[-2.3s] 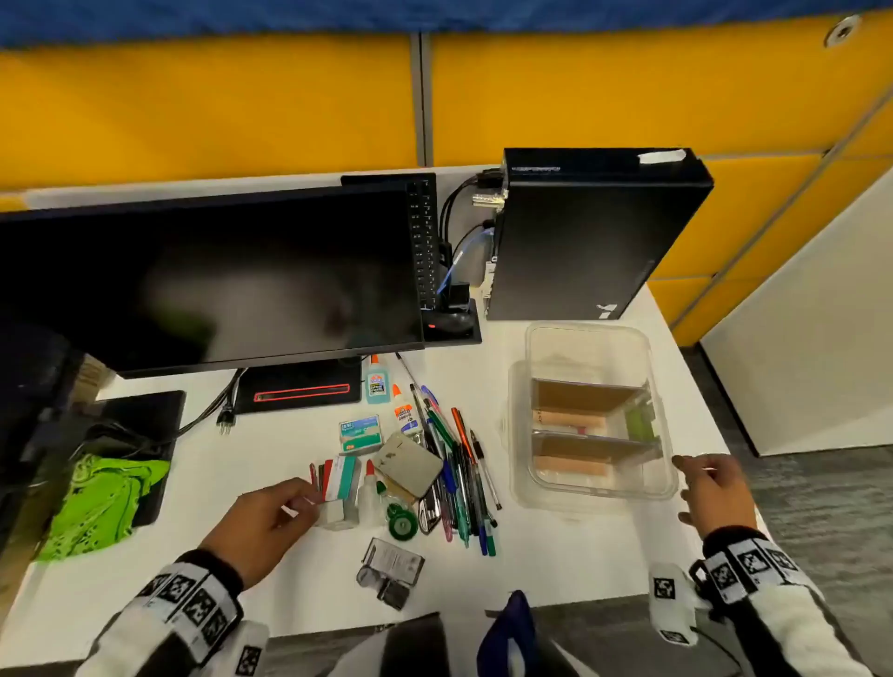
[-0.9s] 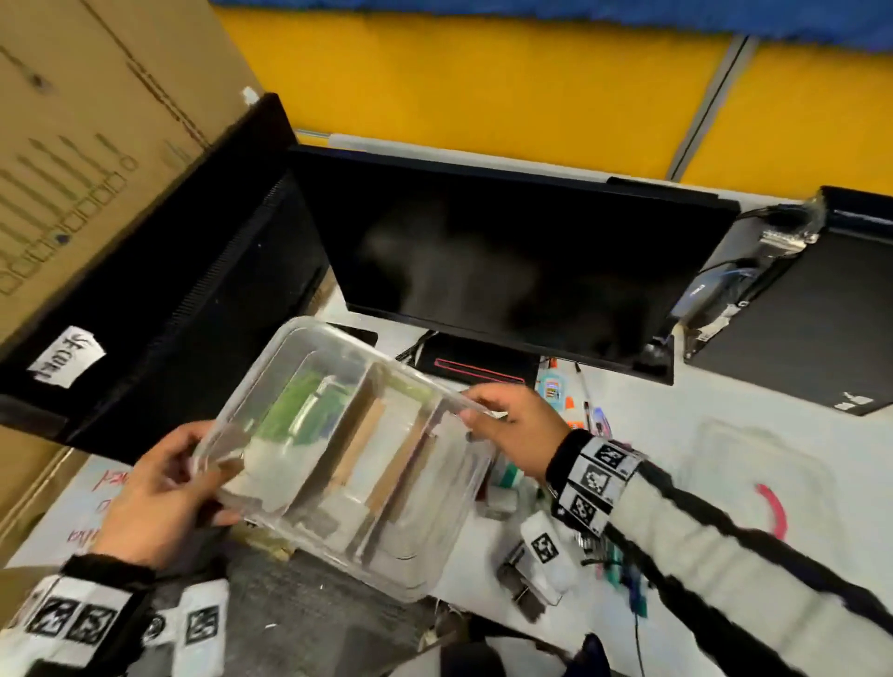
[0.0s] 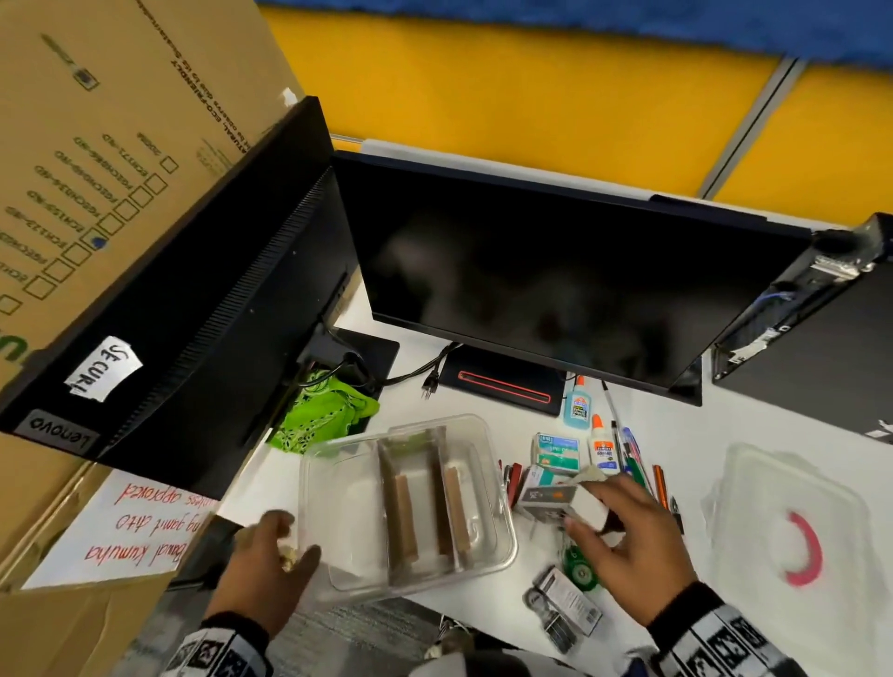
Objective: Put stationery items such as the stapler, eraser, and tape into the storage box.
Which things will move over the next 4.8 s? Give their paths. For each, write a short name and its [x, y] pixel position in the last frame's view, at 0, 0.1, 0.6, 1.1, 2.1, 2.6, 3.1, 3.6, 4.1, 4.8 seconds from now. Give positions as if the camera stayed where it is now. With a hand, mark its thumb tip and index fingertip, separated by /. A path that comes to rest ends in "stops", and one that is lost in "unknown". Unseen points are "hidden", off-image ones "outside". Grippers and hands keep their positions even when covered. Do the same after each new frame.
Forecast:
small gray and white box: [561, 501] [559, 498] [487, 523] [486, 533] [483, 554] stops
white box with teal stripe: [537, 479] [537, 479] [537, 479] [528, 500] [479, 497] [474, 500] [469, 503] [469, 503] [469, 503] hidden
teal and blue staple box: [555, 451] [555, 451] [555, 451] [555, 451] [551, 452] [564, 445] [463, 444] [464, 459] hidden hidden
red stapler: [511, 482] [511, 482] [511, 482] [511, 482] [511, 482] [511, 482] [511, 482] [506, 481] [535, 460] [478, 474]
left hand: [317, 557]/[296, 534] [336, 525]/[323, 493] [486, 538]/[477, 517] [497, 561]/[480, 544] [494, 510]/[470, 479] [508, 491]/[500, 444] [473, 472]/[462, 420] [471, 468]/[461, 429] [471, 480]/[470, 438] [467, 478]/[470, 468]
right hand: [569, 523]/[569, 486] [566, 523]/[565, 484] [566, 508]/[560, 480] [541, 497]/[524, 475] [557, 469]/[558, 436] [564, 474]/[563, 426] [535, 471]/[526, 429] [519, 481]/[508, 474] [539, 465]/[539, 449] [470, 505]/[484, 492]

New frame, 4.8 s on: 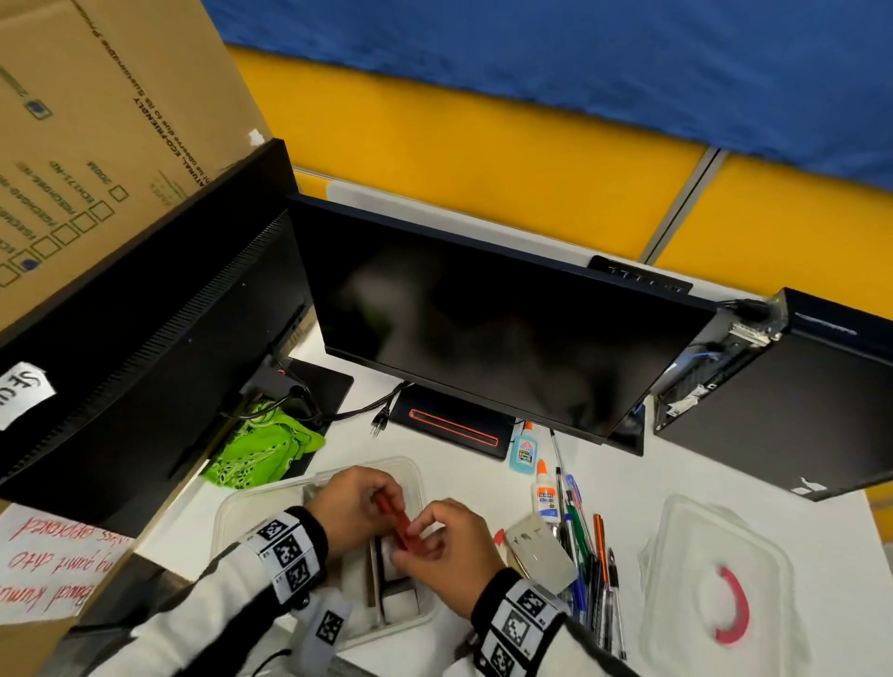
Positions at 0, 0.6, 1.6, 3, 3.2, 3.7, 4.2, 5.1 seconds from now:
transparent storage box with cardboard dividers: [328, 551] [328, 551] [379, 543] [389, 546] stops
red stapler: [399, 522] [392, 539] [404, 475] stops
purple and white ink box: [495, 651] [495, 651] [526, 630] [430, 550] stops
Artline stamp pad: [541, 553] [541, 553] [541, 553] [539, 536] [538, 533] [507, 534] [392, 516] [400, 537]
left hand: [397, 523]/[401, 513] [389, 508]/[400, 504] [328, 489]/[323, 483] [437, 555]/[447, 542] [438, 523]/[447, 521] [485, 555]/[522, 490] [378, 547]/[410, 482] [396, 533]/[411, 503]
right hand: [395, 553]/[411, 539] [557, 594]/[555, 593] [521, 656]/[536, 643] [529, 573]/[550, 526] [526, 569]/[548, 530] [511, 507]/[495, 519] [521, 597]/[529, 596] [531, 653]/[548, 636]

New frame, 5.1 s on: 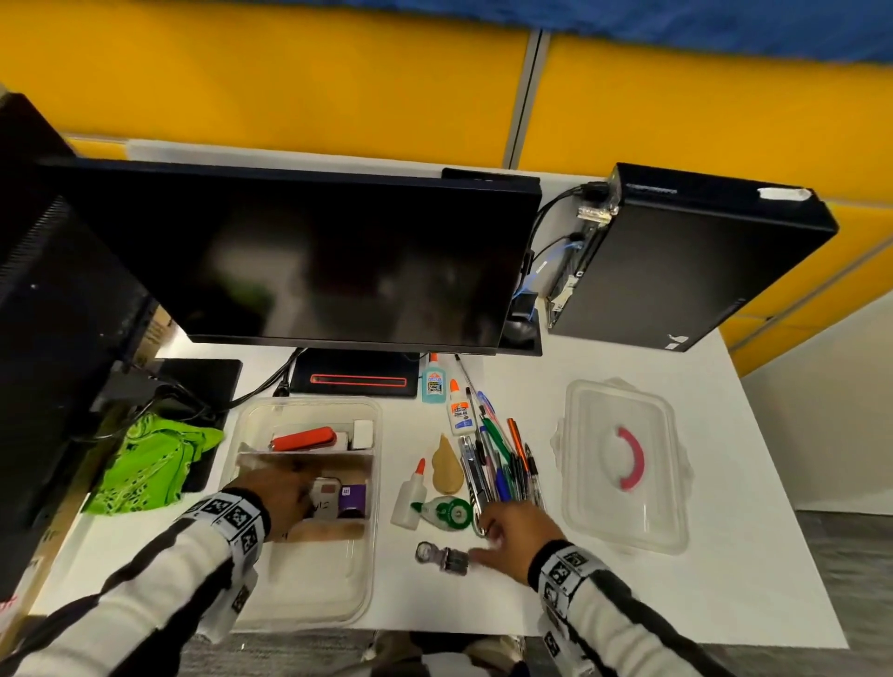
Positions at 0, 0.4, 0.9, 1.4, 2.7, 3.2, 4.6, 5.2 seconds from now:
gray date stamp: [442, 557] [433, 541] [327, 463] [344, 472] hidden [348, 478] stops
green correction tape: [446, 512] [446, 512] [446, 512] [446, 512] [346, 443] [283, 481] [324, 499] hidden
tan correction tape: [446, 468] [446, 468] [446, 468] [446, 468] [446, 468] [429, 472] [308, 498] [305, 497]
left hand: [314, 496]/[326, 464] [312, 461]/[321, 455] [343, 476]/[348, 456] [359, 477]/[348, 473] [324, 440]/[320, 434] [287, 479]/[277, 472] [302, 492]/[315, 487] [294, 486]/[302, 488]
right hand: [465, 554]/[480, 534] [443, 554]/[453, 547] [394, 460]/[387, 438] [417, 461]/[419, 458] [460, 416]/[469, 407] [423, 460]/[432, 444] [460, 438]/[457, 439] [439, 422]/[467, 406]

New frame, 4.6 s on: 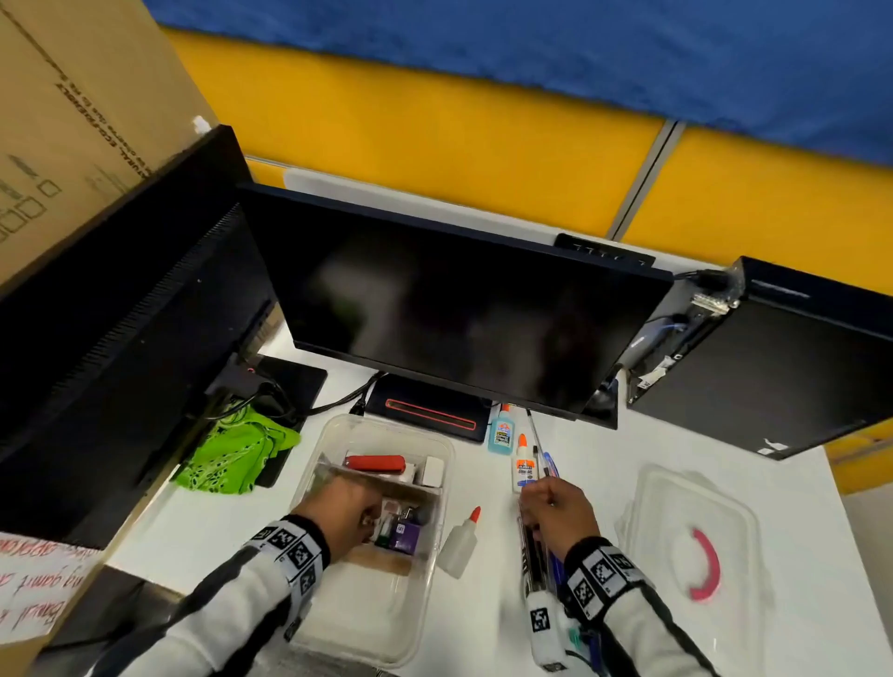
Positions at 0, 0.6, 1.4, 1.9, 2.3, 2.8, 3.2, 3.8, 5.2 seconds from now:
white glue bottle with orange cap: [523, 465] [520, 460] [416, 469] [333, 516] [350, 517] [346, 518] stops
blue glue bottle with orange cap: [501, 431] [501, 431] [501, 431] [499, 420] [505, 472] [424, 466] [351, 465] [337, 520] hidden
translucent bottle with red nozzle: [459, 546] [459, 546] [459, 546] [459, 546] [459, 546] [459, 546] [459, 546] [472, 561] [395, 475]
left hand: [368, 515]/[380, 513] [369, 509]/[374, 514] [418, 474]/[405, 451] [343, 509]/[324, 504] [364, 519]/[344, 511] [419, 497]/[430, 440] [368, 478]/[351, 457] [349, 518]/[348, 493] [349, 530]/[366, 522]
right hand: [527, 499]/[524, 500] [504, 476]/[533, 465] [473, 474]/[465, 454] [493, 430]/[503, 420] [494, 470]/[504, 467] [436, 482]/[428, 438] [466, 459]/[463, 439] [457, 548]/[462, 521] [415, 466]/[428, 467]

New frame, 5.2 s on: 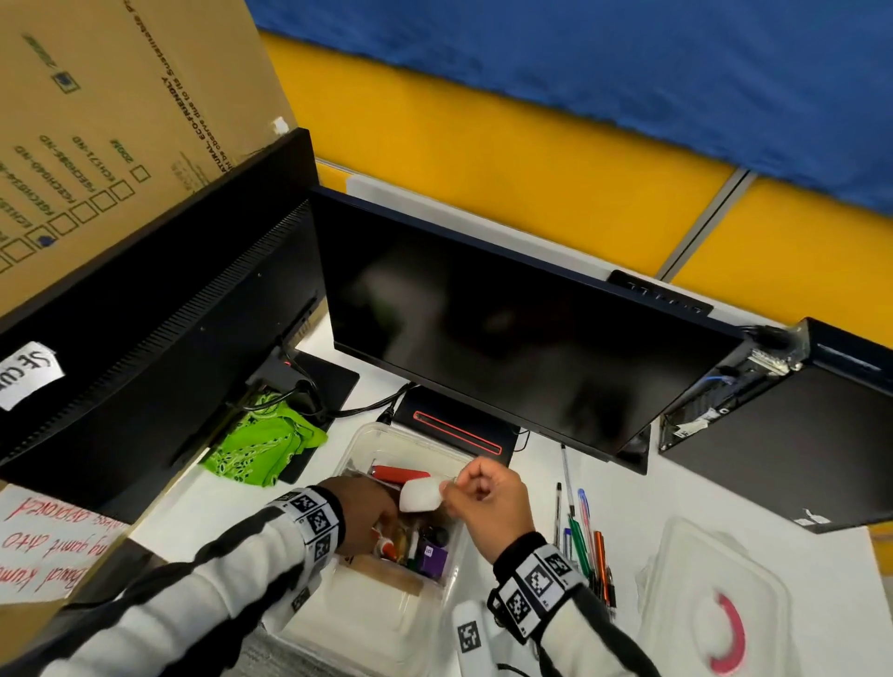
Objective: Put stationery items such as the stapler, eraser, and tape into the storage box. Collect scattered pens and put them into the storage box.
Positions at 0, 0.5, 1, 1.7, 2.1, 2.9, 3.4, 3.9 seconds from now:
translucent bottle with red nozzle: [424, 494] [370, 521] [371, 526] [371, 533] [363, 529] hidden hidden hidden
metal and black utility cutters: [527, 563] [527, 563] [527, 563] [527, 563] [527, 563] [527, 563] [527, 563] [594, 595]
left hand: [370, 541]/[386, 536] [339, 534]/[337, 527] [355, 519]/[377, 497] [352, 518]/[364, 502] [336, 497]/[351, 482] [361, 561]/[369, 543] [377, 567]/[375, 534] [465, 565]/[454, 543]
right hand: [444, 487]/[457, 491] [385, 519]/[385, 523] [370, 535]/[374, 529] [380, 541]/[366, 540] [378, 551]/[379, 534] [547, 561]/[538, 544] [588, 627]/[600, 642] [531, 617]/[550, 606]

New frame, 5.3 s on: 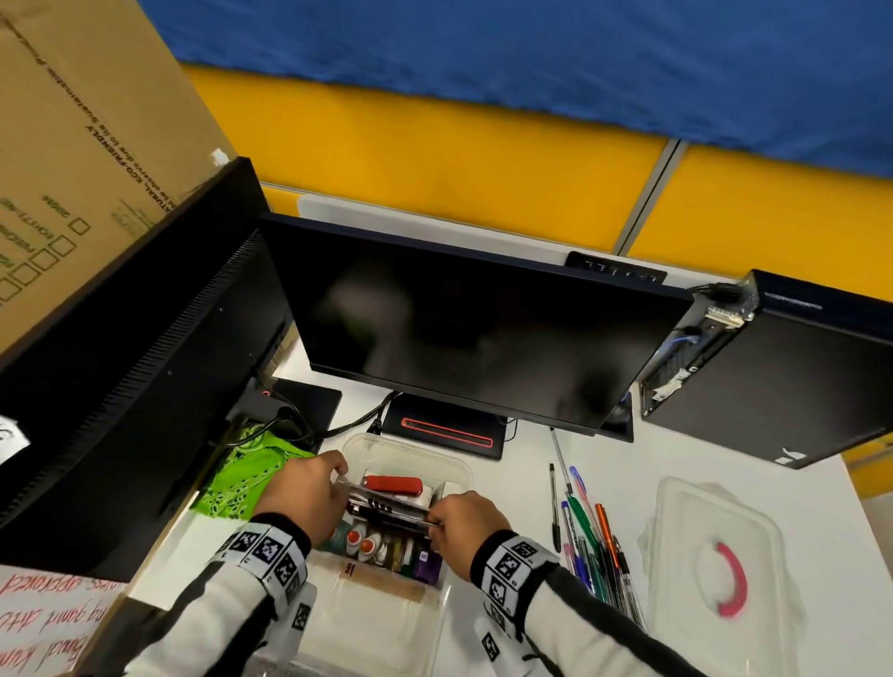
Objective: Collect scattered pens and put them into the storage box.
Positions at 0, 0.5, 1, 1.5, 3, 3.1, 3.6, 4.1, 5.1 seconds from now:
transparent storage box with cardboard dividers: [380, 556] [380, 556] [428, 527] [434, 514] stops
metal and black utility cutters: [386, 507] [395, 520] [434, 489] stops
bunch of blue and pink pens: [575, 551] [575, 551] [575, 551] [597, 597] [745, 630] [748, 642] [737, 636] [648, 619] [687, 638]
black capped pen: [554, 508] [554, 508] [554, 508] [554, 508] [549, 500] [552, 509] [604, 607] [597, 599] [582, 607]
bunch of green and blue pens: [597, 572] [597, 572] [597, 572] [597, 572] [597, 572] [597, 572] [599, 612] [596, 611] [570, 604]
left hand: [341, 485]/[342, 479] [322, 502]/[327, 480] [355, 508]/[364, 500] [611, 654]/[614, 618] [544, 527]/[537, 515] [548, 538]/[542, 535] [631, 632]/[590, 607] [626, 615]/[588, 598] [585, 587]/[595, 587]
right hand: [436, 524]/[436, 538] [439, 533]/[437, 526] [590, 620]/[605, 635] [605, 618]/[605, 621] [723, 636]/[704, 634] [724, 656]/[703, 641] [696, 658]/outside [635, 652]/[652, 647] [656, 624]/[634, 623]

